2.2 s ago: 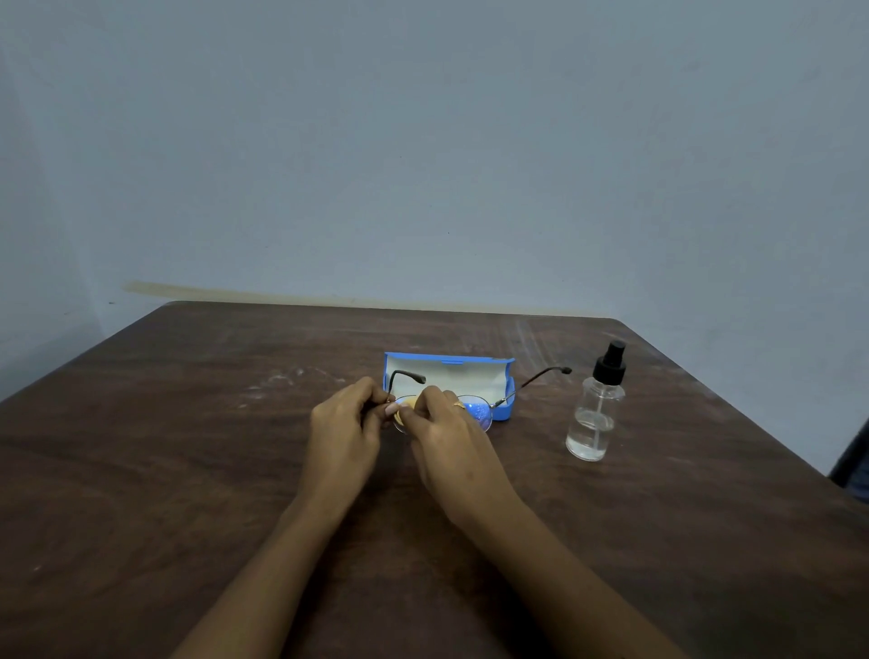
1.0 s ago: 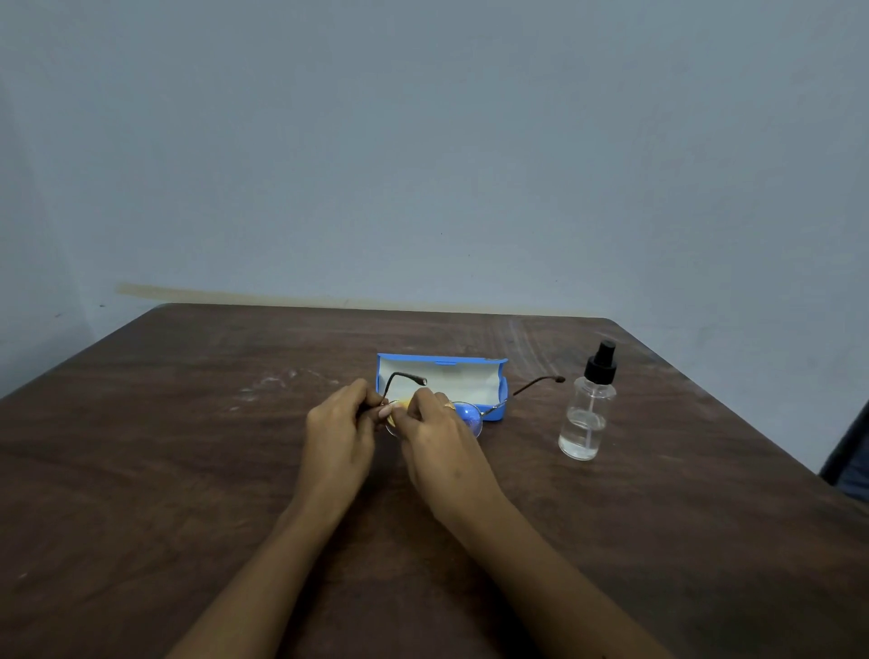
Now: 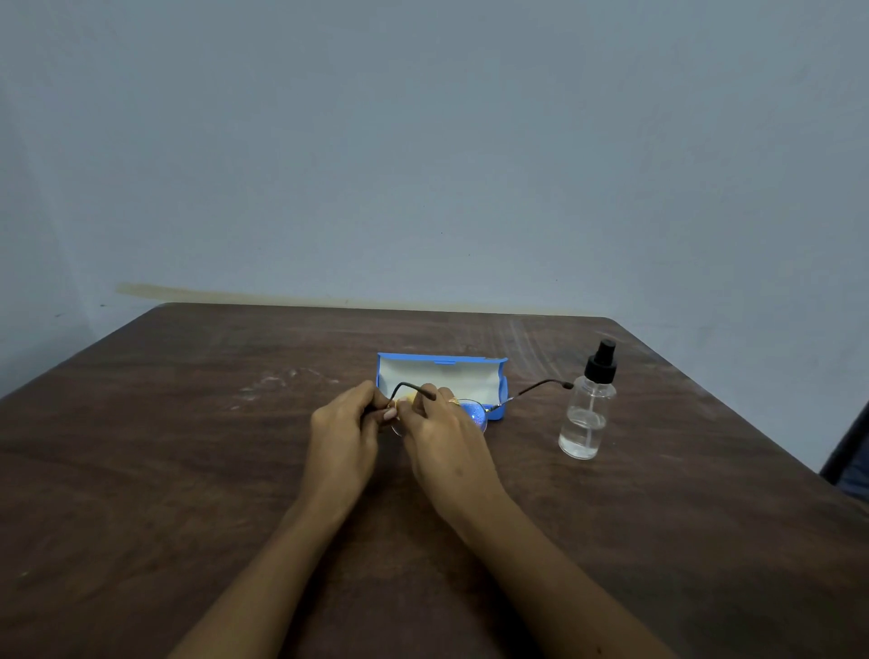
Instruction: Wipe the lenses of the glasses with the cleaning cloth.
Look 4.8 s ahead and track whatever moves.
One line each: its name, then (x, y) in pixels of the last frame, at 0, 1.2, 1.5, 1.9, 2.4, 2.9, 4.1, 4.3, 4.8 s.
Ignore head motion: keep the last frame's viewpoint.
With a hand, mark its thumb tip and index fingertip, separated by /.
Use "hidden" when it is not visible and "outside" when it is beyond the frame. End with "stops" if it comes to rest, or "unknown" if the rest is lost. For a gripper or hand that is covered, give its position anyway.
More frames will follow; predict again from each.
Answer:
thin metal-framed glasses: (440, 409) (430, 409) (422, 401) (417, 399) (410, 403) (403, 399) (395, 397) (407, 396) (419, 404)
yellow cleaning cloth: (409, 401) (397, 404) (420, 430) (447, 391) (443, 399) (443, 403) (435, 403) (446, 405) (438, 408)
left hand: (382, 410)/(385, 420) (362, 404)/(372, 414) (353, 398)/(360, 409) (347, 397)/(348, 408) (341, 396)/(342, 405) (331, 395)/(334, 404) (324, 392)/(325, 397) (325, 401)/(336, 402) (339, 406)/(352, 405)
right hand: (405, 426)/(405, 424) (398, 444)/(389, 430) (419, 401)/(409, 389) (449, 445)/(453, 412) (431, 467)/(428, 434) (437, 471)/(431, 445) (451, 433)/(426, 413) (454, 425)/(443, 402) (441, 406)/(445, 395)

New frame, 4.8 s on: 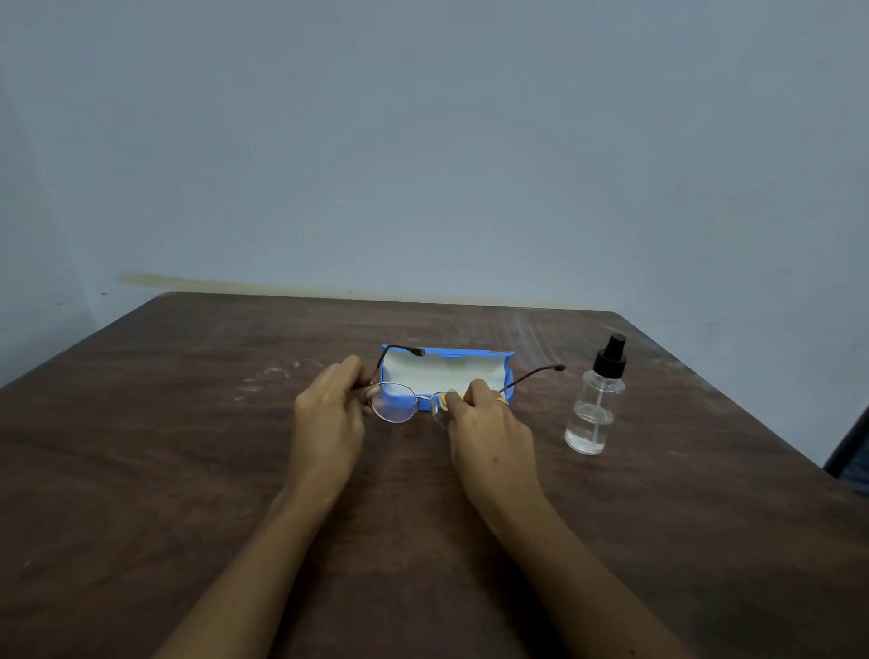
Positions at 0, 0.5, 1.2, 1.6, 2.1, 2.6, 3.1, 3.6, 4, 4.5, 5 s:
thin metal-framed glasses: (425, 398) (403, 397) (424, 397) (422, 397) (408, 396) (410, 387) (403, 376) (391, 340) (404, 343) (394, 338) (414, 347)
yellow cleaning cloth: (444, 402) (434, 405) (450, 399) (444, 398) (441, 414) (475, 392) (483, 374) (419, 367) (380, 340) (374, 349) (398, 337)
left hand: (344, 399)/(357, 399) (331, 384)/(333, 393) (340, 396)/(352, 397) (344, 390)/(347, 397) (338, 377)/(340, 387) (348, 359)/(347, 370) (340, 359)/(343, 388) (338, 356)/(345, 370) (355, 356)/(369, 368) (347, 361)/(360, 363) (362, 359)/(375, 373)
right hand: (447, 400)/(452, 389) (434, 414)/(418, 397) (450, 396)/(455, 391) (442, 397)/(445, 389) (457, 401)/(442, 400) (478, 371)/(471, 357) (491, 360)/(489, 346) (430, 351)/(418, 327) (390, 357)/(378, 327) (383, 378)/(366, 350) (401, 353)/(388, 329)

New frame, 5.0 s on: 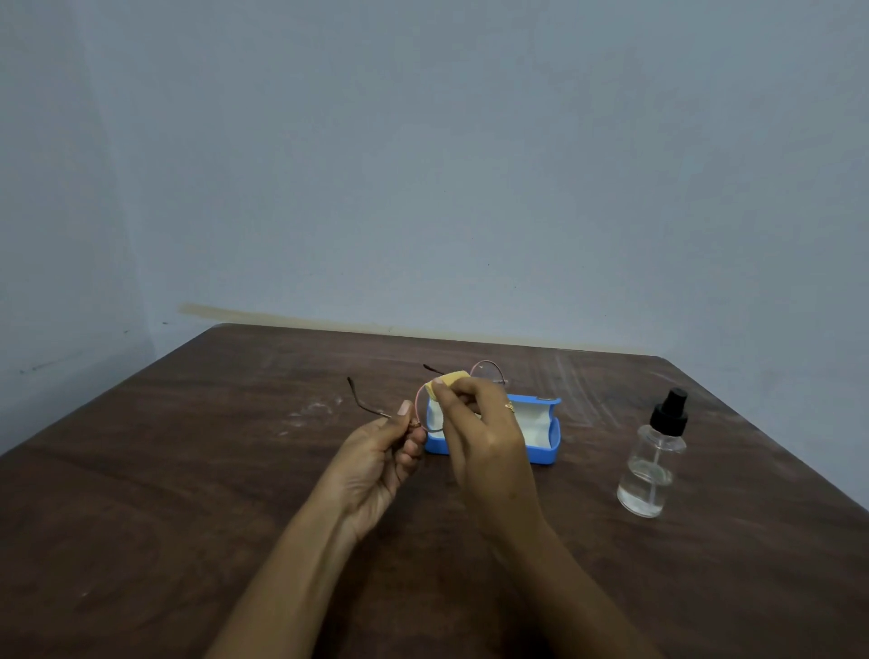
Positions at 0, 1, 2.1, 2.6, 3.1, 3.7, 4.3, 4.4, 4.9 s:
thin metal-framed glasses: (463, 393) (469, 401) (447, 382) (448, 385) (467, 400) (462, 403) (460, 400) (463, 400) (452, 392)
yellow cleaning cloth: (448, 382) (442, 389) (445, 400) (458, 389) (520, 367) (486, 376) (481, 379) (508, 371) (480, 383)
left hand: (410, 403)/(423, 418) (418, 409)/(428, 428) (399, 409)/(408, 417) (394, 412)/(401, 419) (423, 421)/(411, 429) (425, 423)/(416, 430) (414, 423)/(408, 430) (423, 416)/(413, 427) (399, 423)/(400, 427)
right hand: (452, 400)/(438, 373) (441, 410)/(431, 384) (448, 415)/(430, 396) (468, 404)/(452, 381) (522, 391)/(516, 357) (496, 404)/(478, 374) (490, 406)/(476, 375) (507, 401)/(497, 368) (491, 409)/(474, 380)

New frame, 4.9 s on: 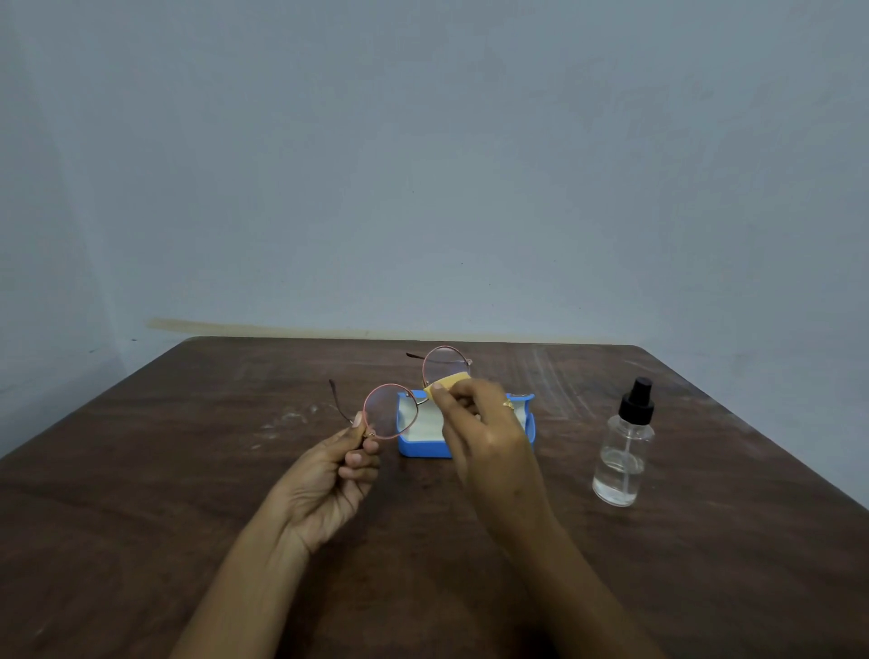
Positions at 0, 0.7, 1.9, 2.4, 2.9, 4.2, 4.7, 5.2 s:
thin metal-framed glasses: (421, 394) (422, 394) (438, 414) (421, 398) (432, 402) (422, 397) (423, 399) (415, 408)
yellow cleaning cloth: (448, 383) (459, 391) (478, 379) (446, 399) (453, 385) (369, 426) (397, 413) (449, 441)
left hand: (369, 429)/(368, 433) (390, 420)/(379, 432) (376, 425)/(384, 439) (369, 419)/(372, 435) (378, 423)/(381, 437) (367, 420)/(372, 436) (370, 420)/(371, 435) (362, 423)/(368, 447)
right hand: (460, 409)/(441, 381) (458, 409)/(450, 385) (483, 401)/(474, 376) (450, 412)/(443, 400) (458, 404)/(448, 385) (397, 433)/(378, 421) (427, 414)/(409, 401) (477, 404)/(469, 391)

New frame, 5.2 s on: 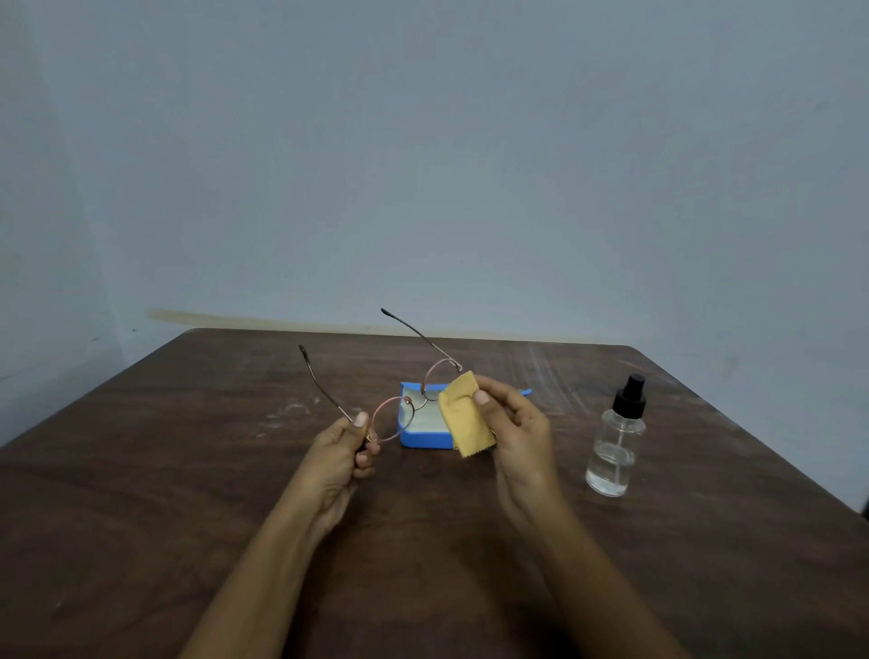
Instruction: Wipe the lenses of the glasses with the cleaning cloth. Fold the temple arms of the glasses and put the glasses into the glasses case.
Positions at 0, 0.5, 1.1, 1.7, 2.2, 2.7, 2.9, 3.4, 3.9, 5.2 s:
thin metal-framed glasses: (418, 398) (469, 451) (477, 467) (473, 462) (474, 466) (471, 474) (472, 474) (471, 464) (470, 465) (459, 456)
yellow cleaning cloth: (466, 414) (574, 492) (606, 526) (640, 543) stops
left hand: (367, 412)/(373, 435) (405, 427)/(408, 457) (421, 435)/(420, 462) (415, 430)/(413, 460) (415, 438)/(414, 454) (413, 438)/(426, 443) (409, 439)/(428, 431) (399, 440)/(418, 437) (403, 437)/(418, 408) (396, 447)/(403, 450)
right hand: (477, 395)/(471, 382) (564, 478)/(560, 463) (610, 503)/(614, 486) (536, 429)/(532, 421) (537, 439)/(532, 429) (516, 455)/(502, 432) (510, 460)/(496, 444) (522, 462)/(517, 451) (524, 466)/(522, 456) (520, 464)/(524, 446)

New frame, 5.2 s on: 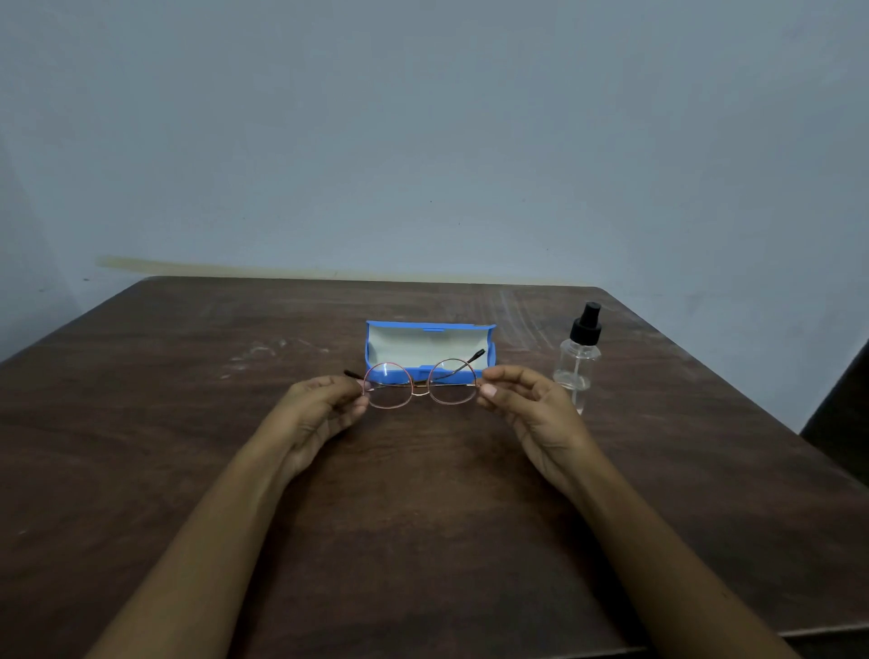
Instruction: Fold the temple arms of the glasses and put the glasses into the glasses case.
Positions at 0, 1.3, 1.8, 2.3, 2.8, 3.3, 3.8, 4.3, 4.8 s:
thin metal-framed glasses: (421, 386) (425, 399) (425, 405) (424, 407) (425, 408) (440, 411) stops
left hand: (361, 381)/(367, 383) (365, 400)/(369, 407) (365, 406)/(368, 415) (365, 410)/(367, 413) (364, 407)/(368, 409) (381, 368)/(383, 377) (577, 444)/(572, 419) (594, 445)/(569, 424) (541, 392)/(550, 406)
right hand: (481, 392)/(485, 375) (481, 399)/(486, 382) (481, 404)/(484, 393) (481, 404)/(482, 394) (481, 400)/(480, 393) (505, 388)/(489, 377) (600, 414)/(580, 403) (598, 424)/(573, 408) (582, 424)/(567, 392)

